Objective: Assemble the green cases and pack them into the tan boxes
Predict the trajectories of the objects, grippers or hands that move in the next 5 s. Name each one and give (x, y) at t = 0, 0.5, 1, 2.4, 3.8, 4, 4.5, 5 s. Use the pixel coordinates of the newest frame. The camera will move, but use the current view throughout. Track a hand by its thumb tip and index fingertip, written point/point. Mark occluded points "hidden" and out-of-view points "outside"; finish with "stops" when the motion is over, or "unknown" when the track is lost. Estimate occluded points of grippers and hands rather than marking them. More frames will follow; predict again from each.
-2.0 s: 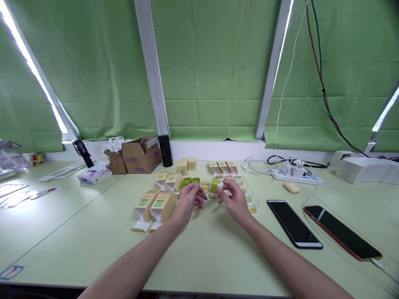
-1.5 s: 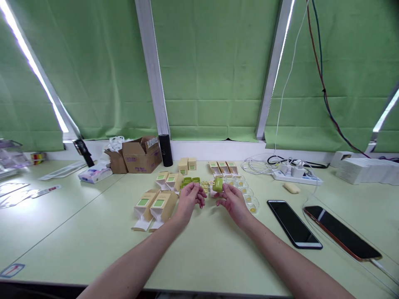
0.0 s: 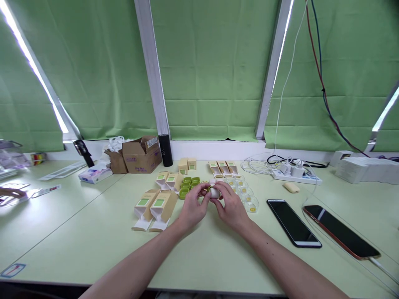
right hand: (214, 197)/(211, 187) (214, 196)/(210, 187) (214, 195)/(209, 187) (218, 189)/(213, 185) (218, 190)/(210, 183) (217, 190)/(210, 183) (214, 198)/(209, 185) (213, 196)/(210, 186)

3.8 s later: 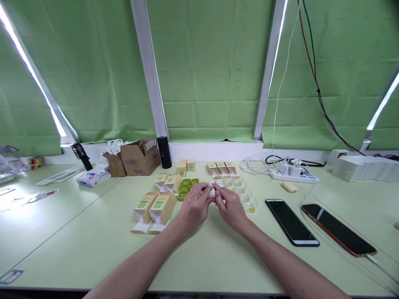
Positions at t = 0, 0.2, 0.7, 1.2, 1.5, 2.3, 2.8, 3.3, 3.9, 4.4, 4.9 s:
green plastic case: hidden hidden (214, 194) (214, 194) (215, 189) (230, 177) (231, 177) (230, 177) (221, 185) (213, 191) (211, 191)
white rounded insert: (211, 194) (210, 193) (209, 194) (207, 191) (197, 181) (209, 188) hidden hidden (223, 200) hidden hidden
left hand: (210, 196)/(215, 188) (209, 196)/(213, 187) (208, 198)/(214, 188) (206, 193)/(210, 186) (197, 179)/(200, 180) (211, 190)/(209, 186) (225, 203)/(224, 198) (226, 203)/(223, 197) (207, 188)/(208, 195) (204, 199)/(208, 186) (204, 197)/(208, 188)
right hand: (216, 191)/(209, 184) (216, 191)/(208, 184) (212, 199)/(207, 187) (212, 197)/(209, 187) (216, 194)/(215, 183) (229, 179)/(231, 173) (230, 179)/(232, 172) (228, 180)/(230, 173) (221, 190)/(222, 178) (215, 197)/(215, 184) (213, 197)/(214, 185)

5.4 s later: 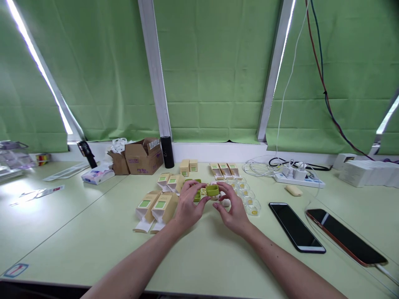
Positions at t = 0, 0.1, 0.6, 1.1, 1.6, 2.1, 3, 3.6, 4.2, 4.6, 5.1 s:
small pale gold ring fitting: hidden hidden (217, 196) (220, 196) (212, 193) (211, 194) (209, 196) (209, 197) hidden hidden hidden
left hand: (207, 195)/(207, 186) (208, 194)/(206, 187) (211, 197)/(209, 199) (211, 196)/(210, 200) (210, 196)/(210, 189) (210, 197)/(211, 191) (208, 196)/(210, 196) (209, 198)/(210, 199) (211, 198)/(211, 188) (212, 200)/(212, 186) (211, 200)/(213, 190)
right hand: (216, 203)/(215, 184) (216, 204)/(216, 184) (214, 202)/(216, 186) (215, 201)/(217, 188) (217, 203)/(217, 189) (217, 204)/(217, 190) (215, 205)/(215, 190) (214, 204)/(213, 191) (214, 203)/(211, 188) (216, 201)/(213, 186) (219, 199)/(213, 193)

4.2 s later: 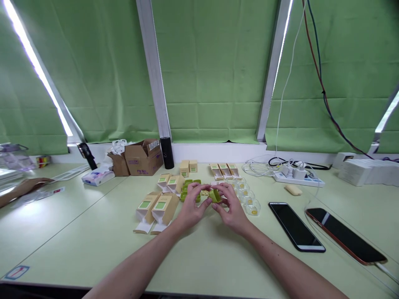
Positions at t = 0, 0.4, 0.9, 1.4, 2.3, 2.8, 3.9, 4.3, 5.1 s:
green plastic case: (214, 196) (214, 195) (213, 197) (214, 199) (214, 199) (214, 198) (211, 195) (199, 184) (198, 182)
left hand: (211, 198)/(211, 189) (212, 201)/(212, 187) (211, 201)/(213, 191) (211, 202)/(216, 194) (211, 202)/(216, 192) (209, 202)/(215, 191) (206, 198)/(211, 187) (198, 189)/(197, 179) (198, 188)/(195, 178)
right hand: (214, 203)/(211, 188) (216, 201)/(213, 187) (219, 199)/(213, 193) (221, 197)/(215, 198) (221, 197)/(216, 201) (220, 197)/(216, 202) (219, 197)/(215, 203) (218, 198)/(214, 202) (209, 199)/(208, 200)

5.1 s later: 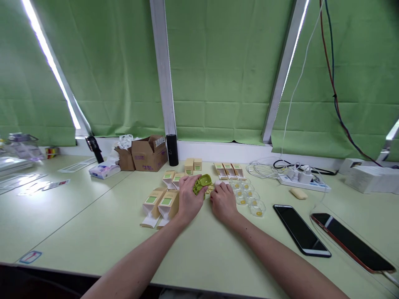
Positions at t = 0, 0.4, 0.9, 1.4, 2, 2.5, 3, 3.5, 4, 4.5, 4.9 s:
green plastic case: (204, 180) (204, 180) (207, 181) (206, 177) (203, 205) (201, 204) stops
left hand: (204, 186)/(202, 176) (206, 182)/(202, 177) (203, 182)/(205, 184) (207, 181)/(201, 183) (197, 209)/(200, 213) (197, 207)/(199, 212) (196, 207)/(199, 208) (197, 202)/(199, 200) (192, 174)/(192, 172) (195, 165)/(195, 158) (201, 167)/(199, 161)
right hand: (213, 197)/(212, 198) (214, 215)/(211, 215) (211, 222)/(210, 224) stops

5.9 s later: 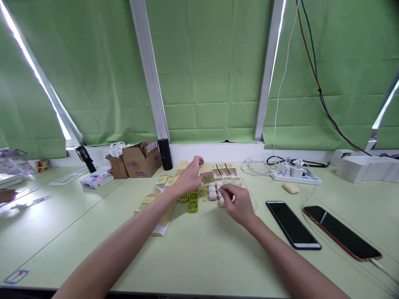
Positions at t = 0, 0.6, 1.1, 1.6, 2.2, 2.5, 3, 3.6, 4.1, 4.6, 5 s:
closed tan box with green label: (206, 173) (213, 210) (213, 211) (212, 213) (211, 213) (213, 213) (215, 209) (213, 202) stops
left hand: (206, 174)/(204, 165) (209, 207)/(211, 194) (199, 206)/(210, 199) (199, 203)/(205, 205) (202, 209)/(209, 199) (200, 217)/(210, 198) (213, 220)/(211, 203) (208, 208)/(211, 198) (205, 208)/(213, 200) (207, 210)/(214, 202) (206, 210)/(212, 204)
right hand: (222, 189)/(219, 194) (231, 190)/(228, 192) (225, 214)/(216, 199) (226, 210)/(217, 199) (227, 204)/(220, 200) (228, 201)/(222, 198) (226, 201)/(221, 196) (219, 207)/(216, 188) stops

